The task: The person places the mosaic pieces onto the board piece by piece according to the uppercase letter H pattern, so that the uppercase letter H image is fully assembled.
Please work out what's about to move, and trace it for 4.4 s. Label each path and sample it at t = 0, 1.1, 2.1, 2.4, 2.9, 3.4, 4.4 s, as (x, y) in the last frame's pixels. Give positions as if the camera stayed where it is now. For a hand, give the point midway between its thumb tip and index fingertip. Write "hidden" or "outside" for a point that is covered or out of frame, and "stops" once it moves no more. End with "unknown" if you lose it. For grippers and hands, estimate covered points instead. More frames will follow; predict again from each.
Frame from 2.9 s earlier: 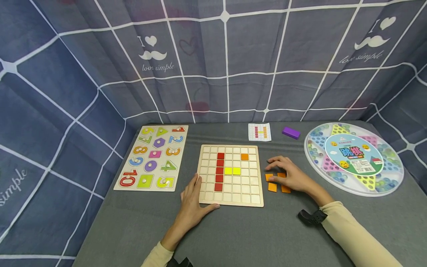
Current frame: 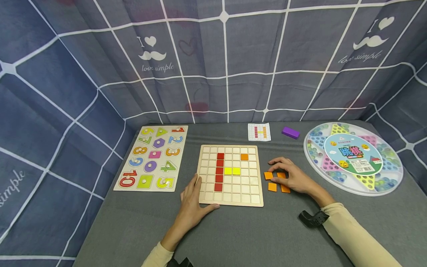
orange square mosaic tile: (268, 176) (246, 162) stops
right hand: (270, 178) (247, 165) stops

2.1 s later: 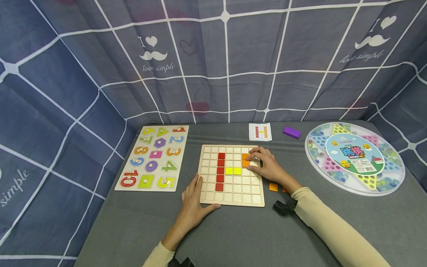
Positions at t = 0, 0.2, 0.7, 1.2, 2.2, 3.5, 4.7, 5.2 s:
right hand: (246, 166) (246, 166) (246, 166) (246, 166) (248, 167) (270, 190) (273, 189) (273, 188)

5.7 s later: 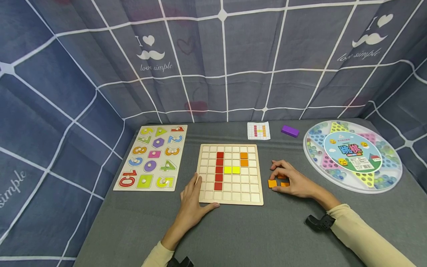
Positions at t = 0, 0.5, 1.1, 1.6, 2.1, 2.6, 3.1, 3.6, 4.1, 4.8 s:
orange square mosaic tile: (272, 183) (270, 179) (253, 170) (245, 169) stops
right hand: (272, 186) (269, 183) (252, 174) (244, 173) (243, 173) (243, 173) (243, 173) (243, 173) (243, 172) (255, 175)

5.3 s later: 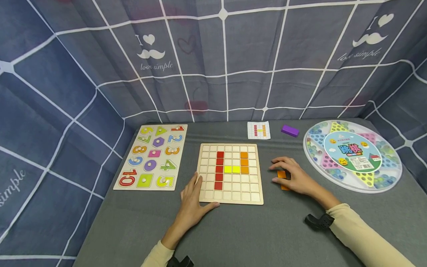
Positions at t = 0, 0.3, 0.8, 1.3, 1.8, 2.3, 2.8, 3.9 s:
orange square mosaic tile: (284, 188) (284, 188) (284, 188) (286, 185) (286, 185) (286, 186) (286, 186) (266, 177)
right hand: (271, 176) (277, 182) (281, 189) (282, 189) (284, 188) (284, 189) (284, 189) (264, 181)

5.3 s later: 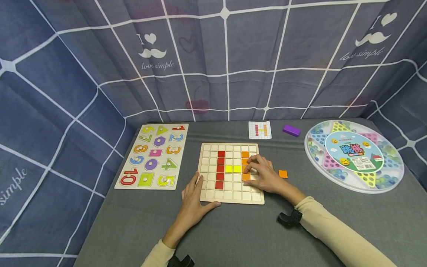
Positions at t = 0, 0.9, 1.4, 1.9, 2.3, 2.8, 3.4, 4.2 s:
right hand: (243, 181) (244, 181) (251, 177) (263, 174) (271, 174) (281, 176) stops

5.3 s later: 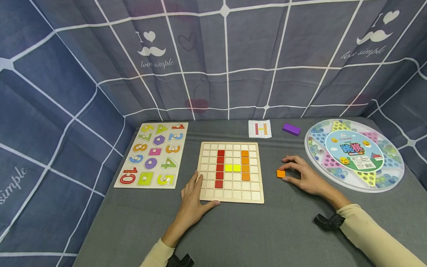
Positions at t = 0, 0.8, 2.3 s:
orange square mosaic tile: (281, 174) (247, 184) (246, 185)
right hand: (281, 176) (247, 187) (245, 189)

